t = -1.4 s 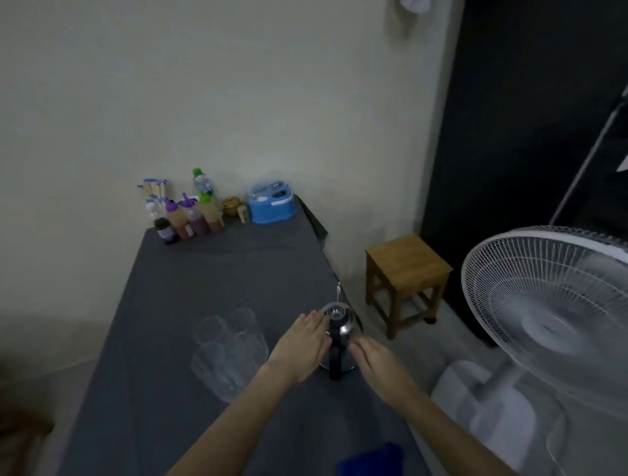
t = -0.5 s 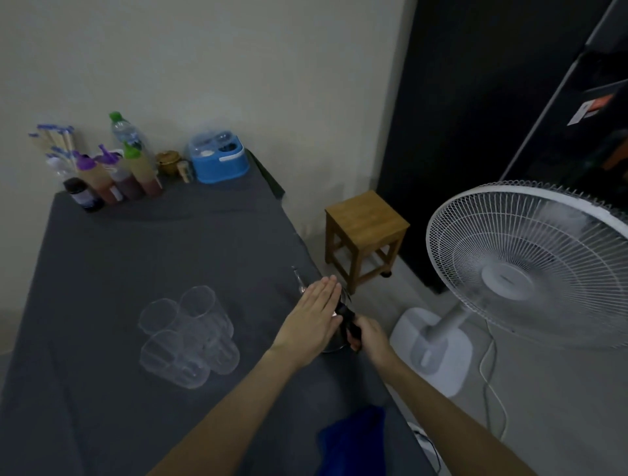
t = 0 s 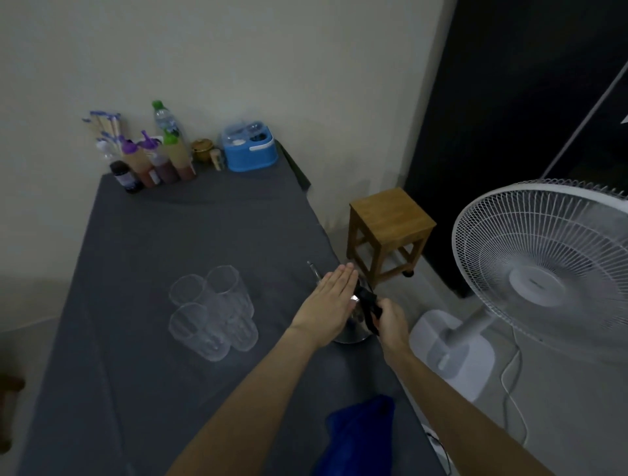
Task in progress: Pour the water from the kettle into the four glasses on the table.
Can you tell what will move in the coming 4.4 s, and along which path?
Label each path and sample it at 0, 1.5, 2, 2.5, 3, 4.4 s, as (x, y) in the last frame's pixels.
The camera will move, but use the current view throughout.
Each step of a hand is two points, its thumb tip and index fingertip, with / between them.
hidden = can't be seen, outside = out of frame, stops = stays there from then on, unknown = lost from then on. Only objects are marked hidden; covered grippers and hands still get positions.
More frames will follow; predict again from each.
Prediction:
stainless steel kettle: (355, 314) (304, 323) (303, 315) stops
left hand: (352, 297)/(353, 269) (272, 311)/(265, 266) (270, 297)/(257, 261) stops
right hand: (376, 304)/(365, 311) (320, 266)/(316, 291) (312, 258)/(313, 285) (308, 254)/(311, 284) (309, 255)/(311, 286) (307, 253)/(316, 286)

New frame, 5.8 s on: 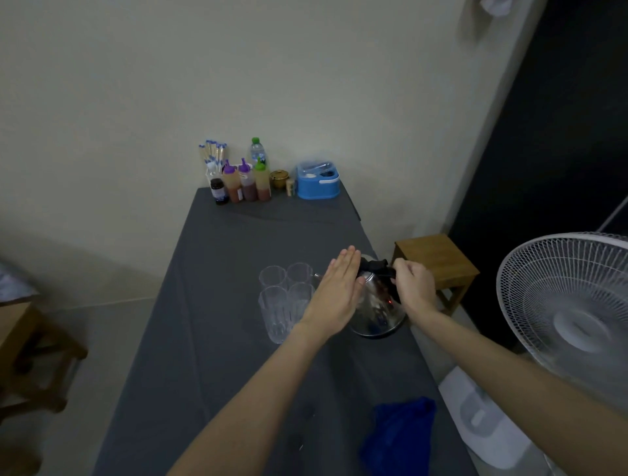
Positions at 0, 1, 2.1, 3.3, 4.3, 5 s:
stainless steel kettle: (374, 302) (350, 284) (350, 285) (350, 282) (351, 282) (357, 284)
left hand: (361, 275)/(355, 248) (326, 269)/(313, 244) (326, 270)/(313, 245) (325, 267)/(311, 243) (327, 267)/(314, 242) (328, 261)/(334, 236)
right hand: (397, 263)/(390, 283) (353, 237)/(361, 259) (351, 239)/(361, 260) (348, 235)/(353, 256) (350, 234)/(356, 256) (375, 240)/(373, 262)

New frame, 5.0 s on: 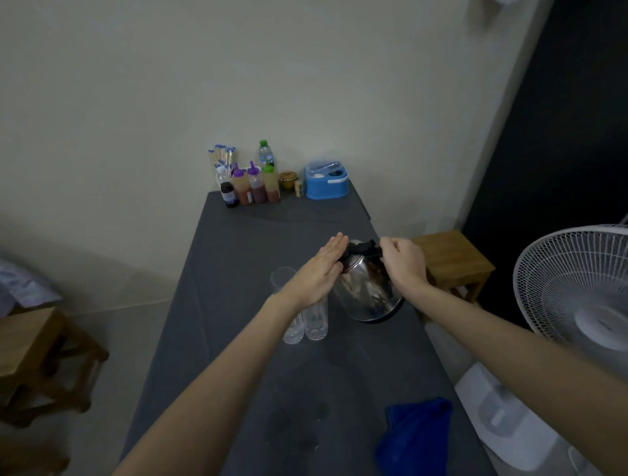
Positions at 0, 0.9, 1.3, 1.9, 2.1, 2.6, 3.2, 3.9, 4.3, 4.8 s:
stainless steel kettle: (367, 285) (376, 268) (373, 262) (371, 260) (371, 259) (370, 255) (370, 255) (368, 254) (370, 259) (360, 253)
left hand: (338, 262)/(343, 236) (350, 259)/(345, 229) (353, 251)/(336, 229) (349, 252)/(332, 229) (349, 251)/(331, 228) (346, 249)/(330, 226) (346, 249)/(329, 227) (345, 248)/(328, 226) (348, 248)/(334, 226) (340, 236)/(331, 213)
right hand: (384, 239)/(383, 261) (385, 227)/(388, 246) (373, 220)/(379, 237) (366, 216)/(374, 234) (364, 216)/(373, 235) (362, 212)/(372, 232) (361, 213)/(368, 234) (360, 212)/(367, 231) (369, 218)/(375, 237) (370, 212)/(369, 232)

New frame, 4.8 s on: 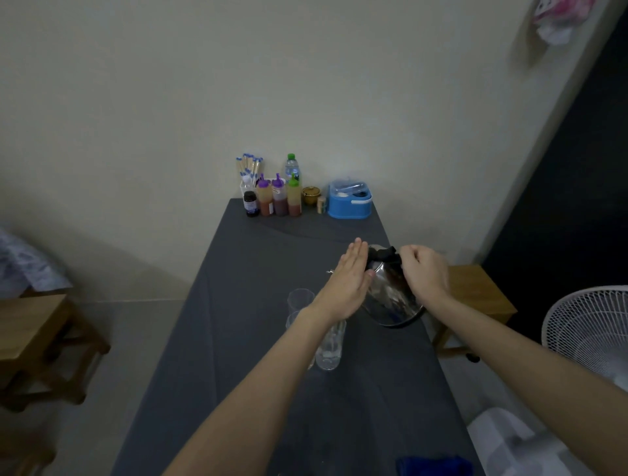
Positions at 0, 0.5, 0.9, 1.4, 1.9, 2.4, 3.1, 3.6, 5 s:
stainless steel kettle: (391, 290) (371, 284) (365, 281) (364, 279) (361, 277) (360, 275) (359, 272) (355, 276) (408, 338)
left hand: (371, 268)/(363, 242) (344, 271)/(331, 245) (338, 273)/(323, 249) (335, 274)/(319, 250) (334, 275)/(315, 250) (332, 274)/(312, 250) (329, 273)/(310, 249) (327, 274)/(307, 251) (412, 318)/(409, 293)
right hand: (406, 247)/(404, 269) (371, 239)/(373, 259) (359, 239)/(364, 259) (351, 236)/(359, 256) (346, 235)/(354, 253) (341, 234)/(350, 252) (336, 233)/(347, 250) (335, 236)/(345, 252) (434, 325)/(427, 339)

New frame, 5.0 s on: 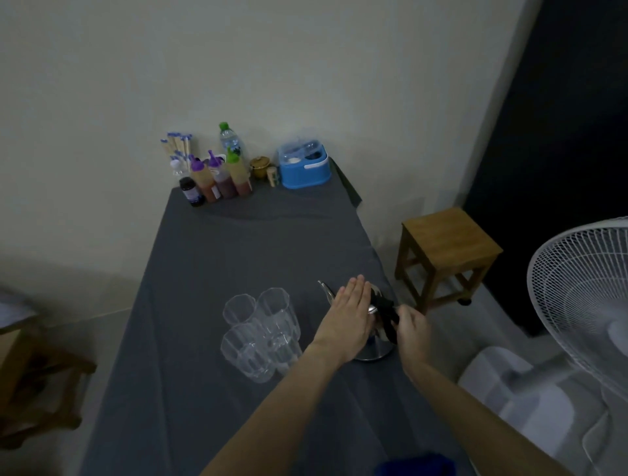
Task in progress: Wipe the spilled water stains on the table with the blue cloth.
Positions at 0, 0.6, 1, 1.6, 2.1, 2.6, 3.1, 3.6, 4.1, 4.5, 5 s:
blue cloth: (417, 466) (417, 466) (417, 466) outside outside outside outside outside outside outside outside
left hand: (369, 309)/(365, 278) (379, 324)/(377, 291) outside/(382, 467) outside outside outside outside outside outside outside outside
right hand: (398, 311)/(393, 327) (407, 320)/(402, 325) outside/(410, 448) outside outside outside/(303, 440) outside outside/(363, 440) outside outside outside/(325, 456)

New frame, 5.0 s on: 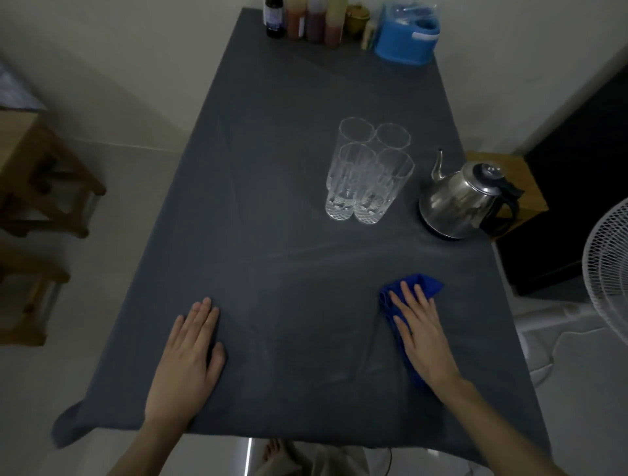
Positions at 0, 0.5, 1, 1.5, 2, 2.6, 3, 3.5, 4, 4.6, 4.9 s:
blue cloth: (410, 319) (273, 356) (430, 333) (267, 360) (451, 337) (253, 342) (434, 326) (313, 329) (379, 319) (252, 329) (331, 301)
right hand: (396, 313)/(393, 290) (273, 381)/(257, 352) (413, 330)/(413, 300) (262, 389)/(251, 355) (441, 334)/(436, 314) (252, 363)/(242, 336) (428, 326)/(421, 310) (303, 342)/(300, 324) (388, 334)/(372, 311) (270, 353)/(249, 335) (346, 324)/(326, 302)

